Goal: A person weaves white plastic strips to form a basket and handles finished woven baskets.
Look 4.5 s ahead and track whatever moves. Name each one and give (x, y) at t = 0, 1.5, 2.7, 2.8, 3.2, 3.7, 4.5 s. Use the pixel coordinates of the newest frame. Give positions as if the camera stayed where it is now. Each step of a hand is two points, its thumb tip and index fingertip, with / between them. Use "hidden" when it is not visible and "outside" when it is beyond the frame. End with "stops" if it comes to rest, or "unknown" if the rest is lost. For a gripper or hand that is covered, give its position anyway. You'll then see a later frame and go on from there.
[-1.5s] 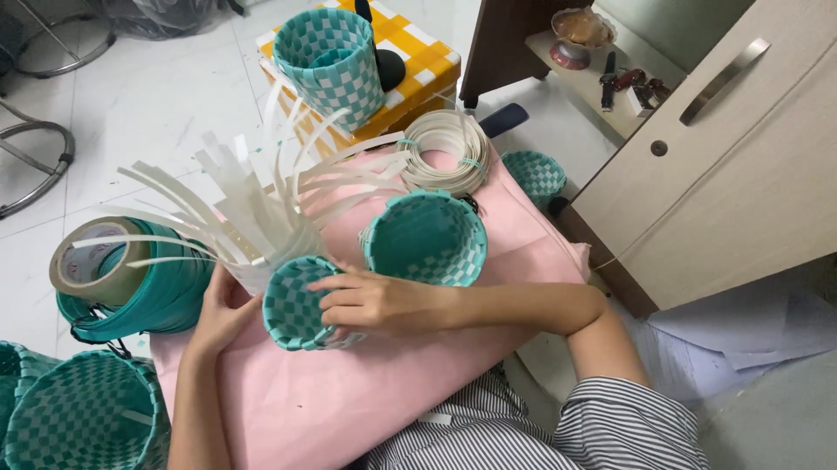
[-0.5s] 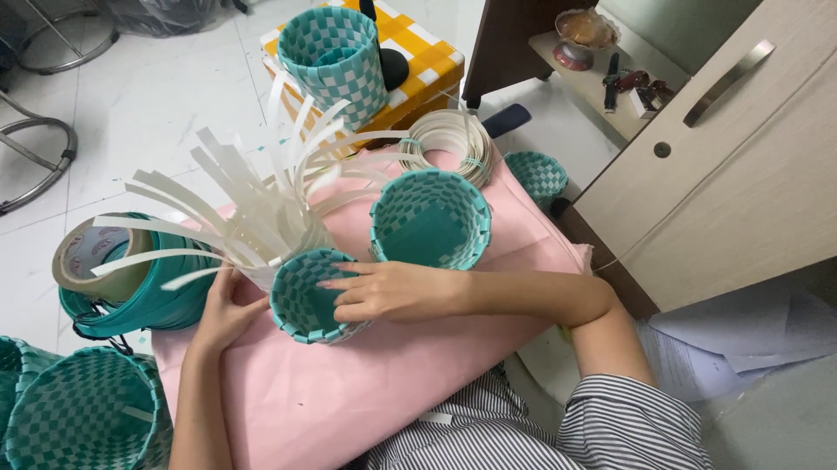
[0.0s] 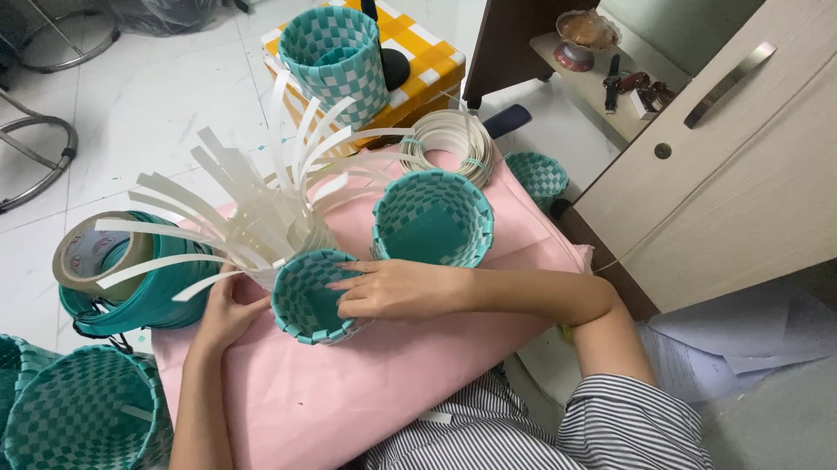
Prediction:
unfinished white woven basket: (277, 240) (282, 243) (272, 239) (273, 239) (253, 237) (285, 250) (288, 251)
small teal checkered basket: (322, 296) (451, 197) (554, 142) (543, 154) (556, 159) (527, 144) (527, 144)
larger teal checkered basket: (433, 222) (433, 222) (538, 160) (530, 167) (540, 168) (526, 163) (526, 163)
left hand: (282, 297)/(245, 238) (283, 298)/(237, 236) (277, 274)/(249, 239) (273, 267)/(245, 232) (234, 260)/(230, 227) (270, 272)/(247, 234) (301, 260)/(220, 214)
right hand: (353, 316)/(351, 314) (468, 259)/(450, 245) (535, 175)/(538, 157) (535, 184)/(538, 168) (531, 186)/(533, 170) (520, 128)/(528, 116) (274, 214)/(262, 195)

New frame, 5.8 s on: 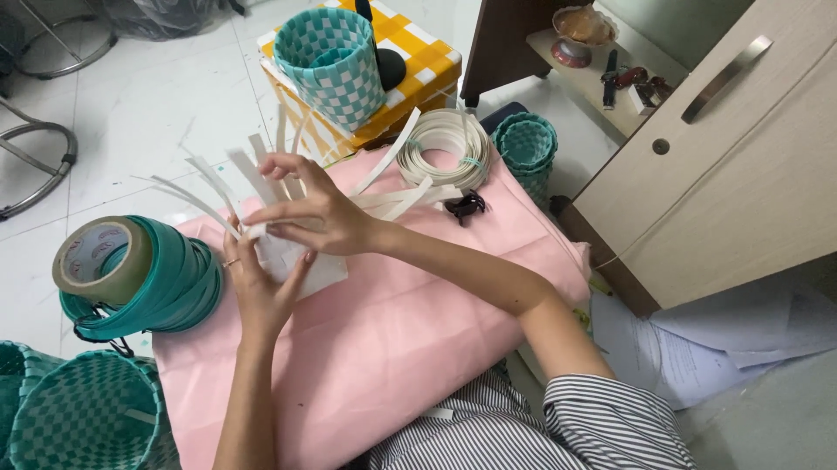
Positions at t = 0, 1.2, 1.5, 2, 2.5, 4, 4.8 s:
unfinished white woven basket: (296, 255) (302, 249) (303, 252) (297, 254) (295, 254) (292, 258) (274, 251)
left hand: (314, 255)/(264, 229) (341, 278)/(251, 206) (339, 279)/(249, 204) (332, 286)/(227, 213) (329, 288)/(235, 215) (298, 255)/(187, 241) (315, 282)/(282, 241)
right hand: (269, 229)/(250, 222) (277, 223)/(294, 215) (254, 235)/(264, 217) (249, 230)/(268, 217) (237, 230)/(239, 225) (252, 233)/(259, 216) (318, 286)/(310, 264)

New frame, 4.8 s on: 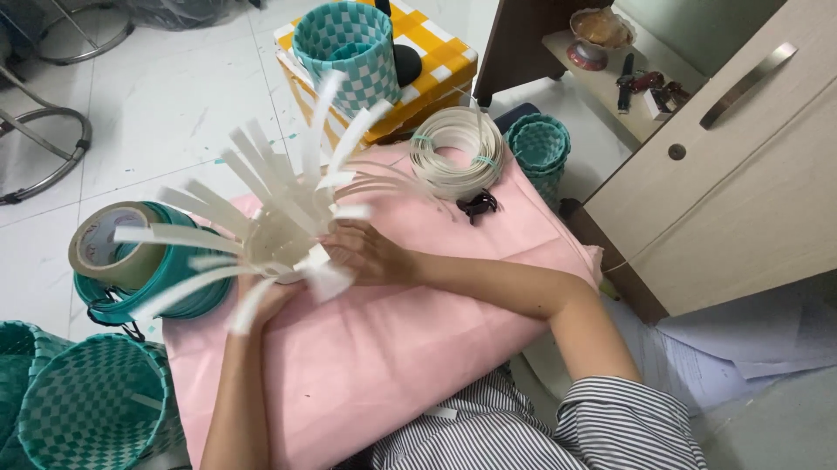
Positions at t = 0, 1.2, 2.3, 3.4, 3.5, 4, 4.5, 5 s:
unfinished white woven basket: (288, 245) (280, 234) (298, 233) (317, 248) (318, 248) (319, 254) stops
left hand: (327, 278)/(295, 236) (342, 256)/(281, 226) (334, 265)/(255, 213) (279, 221)/(271, 222) (281, 222)/(274, 223) (289, 230)/(293, 232) (289, 228)/(296, 243) (292, 228)/(296, 240)
right hand: (331, 283)/(325, 260) (326, 254)/(328, 227) (342, 222)/(332, 192) (279, 209)/(277, 200) (283, 209)/(278, 199) (290, 222)/(281, 221) (316, 268)/(302, 257) (316, 239)/(306, 233)

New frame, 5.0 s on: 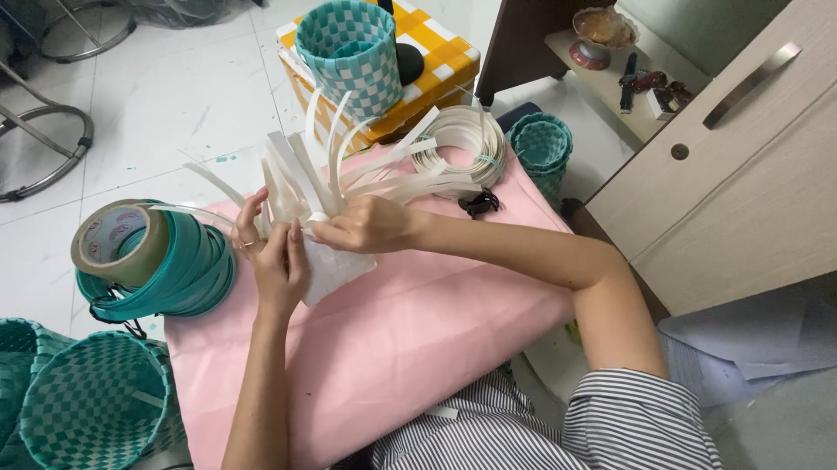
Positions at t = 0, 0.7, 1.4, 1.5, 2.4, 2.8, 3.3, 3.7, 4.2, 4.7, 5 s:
unfinished white woven basket: (323, 252) (324, 254) (322, 255) (322, 255) (323, 256) (324, 254) (320, 253) (314, 248) (312, 243) (286, 251) (278, 298)
left hand: (296, 224)/(299, 235) (290, 226)/(294, 239) (285, 228)/(297, 239) (286, 229)/(297, 241) (289, 231)/(300, 236) (286, 229)/(295, 238) (284, 238)/(245, 228) (329, 264)/(336, 273) (322, 263)/(334, 276) (294, 296)/(266, 297) (311, 312)/(235, 299)
right hand: (319, 235)/(310, 229) (320, 230)/(299, 239) (308, 254)/(279, 235) (304, 245)/(286, 233) (296, 233)/(296, 220) (304, 245)/(306, 228) (303, 229)/(308, 221) (289, 224)/(301, 217) (276, 219)/(300, 216) (256, 235)/(287, 222) (266, 254)/(304, 249)

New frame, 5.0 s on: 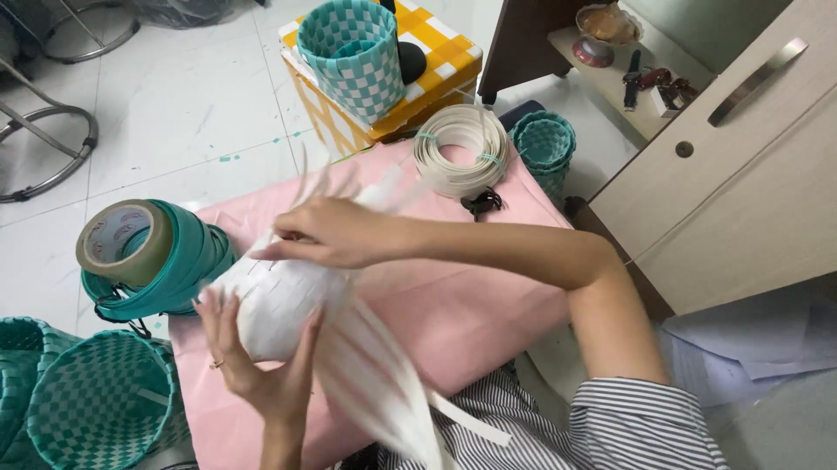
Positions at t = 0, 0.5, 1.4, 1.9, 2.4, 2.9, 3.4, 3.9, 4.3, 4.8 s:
unfinished white woven basket: (281, 300) (331, 333) (336, 332) (337, 335) (335, 335) (334, 325) (338, 319) (345, 322) (339, 319) (337, 318)
left hand: (314, 314)/(238, 302) (301, 346)/(283, 364) (403, 339)/(384, 302) (398, 347)/(384, 336) (398, 350)/(388, 314) (368, 374)/(258, 340) (331, 351)/(278, 327) (340, 354)/(285, 329) (336, 351)/(283, 328) (360, 334)/(286, 318)
right hand: (269, 257)/(307, 251) (343, 312)/(379, 313) (399, 339)/(397, 341) (401, 349)/(418, 338) (405, 335)/(414, 331) (415, 302)/(409, 276) (446, 300)/(441, 274) (451, 303)/(441, 276) (439, 309)/(437, 291) (420, 300)/(418, 293)

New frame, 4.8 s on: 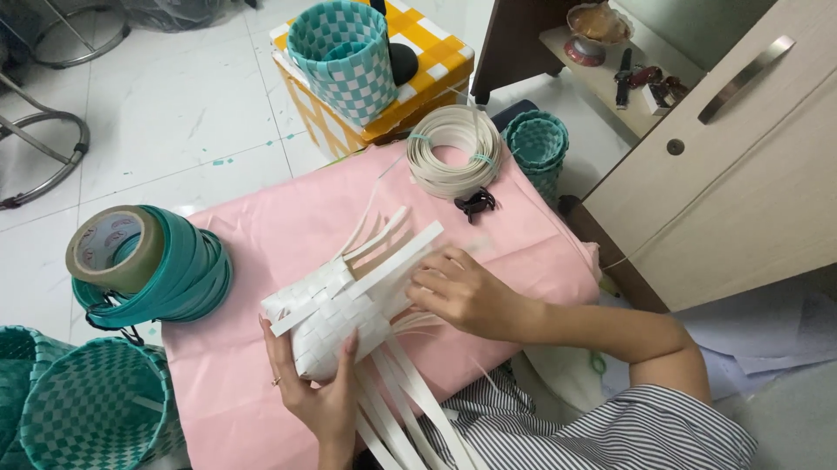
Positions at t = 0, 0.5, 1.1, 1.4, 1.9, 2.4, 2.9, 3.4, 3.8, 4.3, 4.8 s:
unfinished white woven basket: (330, 320) (329, 316) (328, 331) (327, 334) (326, 337) (319, 324) (330, 318) (356, 316) (359, 317) (350, 311) (362, 317)
left hand: (353, 336)/(278, 321) (346, 334)/(292, 323) (392, 322)/(383, 317) (381, 328)/(381, 323) (392, 332)/(378, 339) (375, 320)/(357, 281) (390, 363)/(375, 330) (407, 349)/(393, 350) (407, 355)/(395, 351) (380, 356)/(350, 320) (302, 344)/(320, 305)
right hand: (413, 301)/(411, 293) (404, 303)/(414, 297) (402, 324)/(423, 313) (406, 326)/(429, 315) (404, 323)/(421, 313) (395, 332)/(388, 302) (393, 335)/(405, 339) (418, 343)/(433, 356) (432, 345)/(444, 351) (422, 328)/(396, 322) (410, 317)/(408, 334)

